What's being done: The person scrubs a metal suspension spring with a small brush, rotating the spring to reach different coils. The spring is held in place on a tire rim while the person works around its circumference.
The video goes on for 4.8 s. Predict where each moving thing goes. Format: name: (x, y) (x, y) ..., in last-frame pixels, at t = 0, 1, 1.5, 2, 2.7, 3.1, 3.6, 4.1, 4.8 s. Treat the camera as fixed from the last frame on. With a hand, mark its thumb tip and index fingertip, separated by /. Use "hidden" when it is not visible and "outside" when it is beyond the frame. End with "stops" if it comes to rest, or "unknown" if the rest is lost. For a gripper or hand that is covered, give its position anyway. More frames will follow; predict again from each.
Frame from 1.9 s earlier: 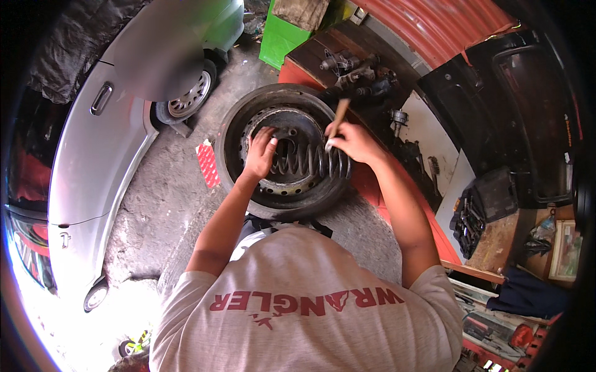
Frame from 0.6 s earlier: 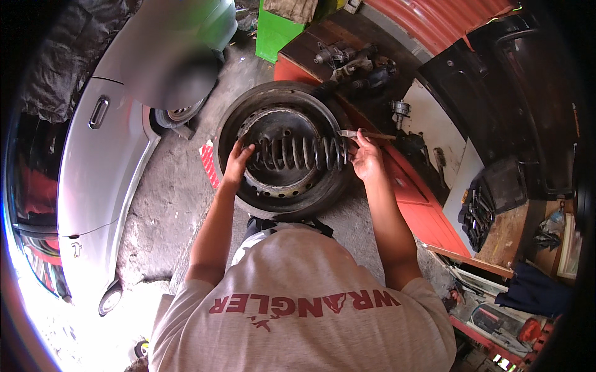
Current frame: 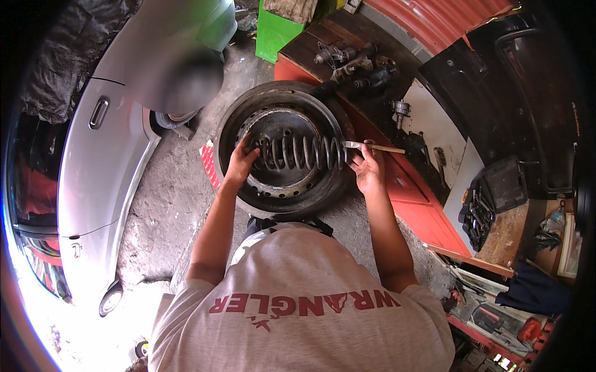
dark metal coil spring: (300, 153) (295, 142) (293, 150) (297, 154) (297, 150) (295, 153) (294, 159) (286, 171) (290, 156)
small wooden-handled brush: (372, 147) (368, 139) (365, 126) (362, 135) (364, 150) (356, 150) (347, 141) (359, 166) (357, 159)
left hand: (259, 149)/(253, 133) (263, 148)/(252, 131) (260, 137)/(257, 135) (255, 142)/(254, 136) (256, 144)/(243, 130) (268, 147)/(250, 130) (265, 157)/(250, 131) (264, 137)/(253, 126) (255, 137)/(249, 128)
right hand: (364, 145)/(364, 142) (354, 140)/(357, 135) (350, 126)/(354, 125) (348, 136)/(352, 132) (345, 152)/(347, 147) (337, 154)/(339, 147) (327, 146)/(330, 139) (344, 160)/(347, 158) (339, 157)/(344, 151)

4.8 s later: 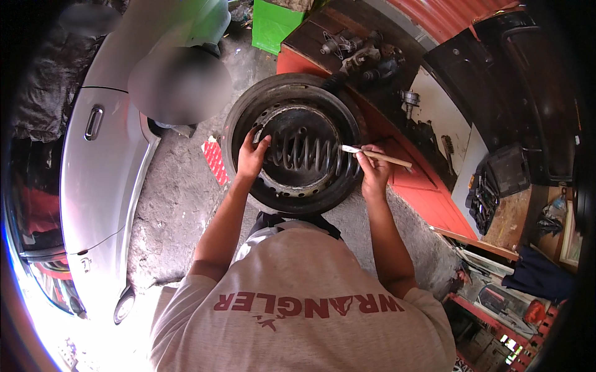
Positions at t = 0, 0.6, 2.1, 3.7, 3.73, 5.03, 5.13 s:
small wooden-handled brush: (375, 155) (355, 158) (355, 158) (353, 150) (354, 149) (342, 132) (335, 140)
left hand: (268, 137)/(260, 127) (275, 139)/(265, 126) (293, 153)/(281, 130) (297, 154)/(281, 134) (298, 154)/(281, 134) (295, 148)/(278, 129) (294, 148)/(277, 129)
right hand: (358, 154)/(362, 148) (339, 162)/(340, 158) (336, 165)/(338, 160) (337, 156)/(339, 151) (338, 153)/(341, 147) (330, 148)/(331, 141) (326, 158)/(328, 152)

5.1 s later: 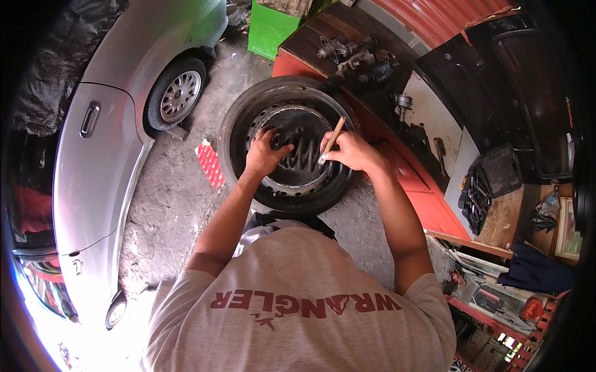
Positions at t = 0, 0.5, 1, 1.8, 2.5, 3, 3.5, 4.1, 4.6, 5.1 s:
small wooden-handled brush: (332, 139) (334, 125) (327, 114) (331, 129) (351, 120) (363, 143) (361, 159) (348, 139) (343, 135) (350, 142)
left hand: (292, 148)/(275, 129) (291, 148)/(275, 129) (293, 148)/(276, 129) (293, 148)/(277, 130) (292, 150)/(276, 134) (269, 125)/(257, 123) (251, 137)/(253, 146) (276, 139)/(260, 134) (286, 150)/(261, 138) (285, 152)/(260, 140)
right hand: (324, 157)/(326, 151) (326, 142)/(326, 136) (326, 131)/(327, 126) (327, 145)/(327, 139) (337, 129)/(341, 125) (347, 140)/(348, 138) (344, 160)/(346, 156) (331, 148)/(333, 142) (329, 146)/(330, 139) (334, 153)/(336, 150)

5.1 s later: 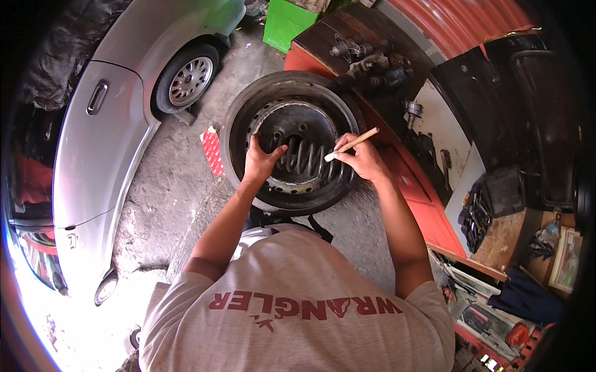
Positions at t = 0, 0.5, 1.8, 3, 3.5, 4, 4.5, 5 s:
small wooden-handled brush: (352, 144) (348, 136) (335, 132) (339, 132) (339, 144) (345, 158) (345, 174) (340, 178)
right hand: (335, 154)/(337, 150) (332, 146)/(334, 141) (328, 141)/(330, 136) (324, 147)/(329, 145) (329, 157)/(330, 152) (330, 169)/(333, 165) (331, 176)/(330, 174) (326, 181)/(326, 178)

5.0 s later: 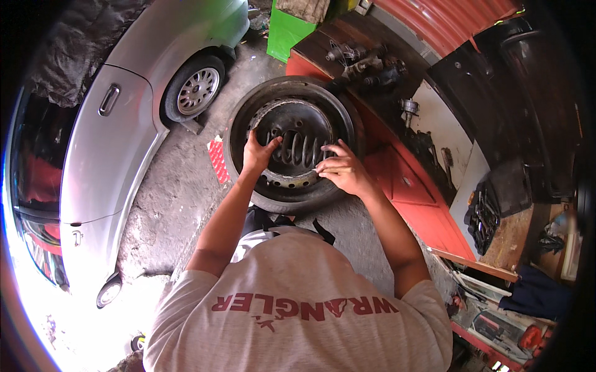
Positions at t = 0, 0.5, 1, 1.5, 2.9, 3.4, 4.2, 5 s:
small wooden-handled brush: (335, 170) (347, 160) (350, 146) (353, 139) (363, 175) (347, 157) (348, 147) (344, 157)
right hand: (322, 174)/(321, 170) (331, 160)/(330, 156) (337, 145)/(336, 138) (339, 140)/(341, 137) (355, 168)/(358, 165) (335, 159)/(334, 153) (335, 151)/(333, 146) (331, 166)/(329, 162)

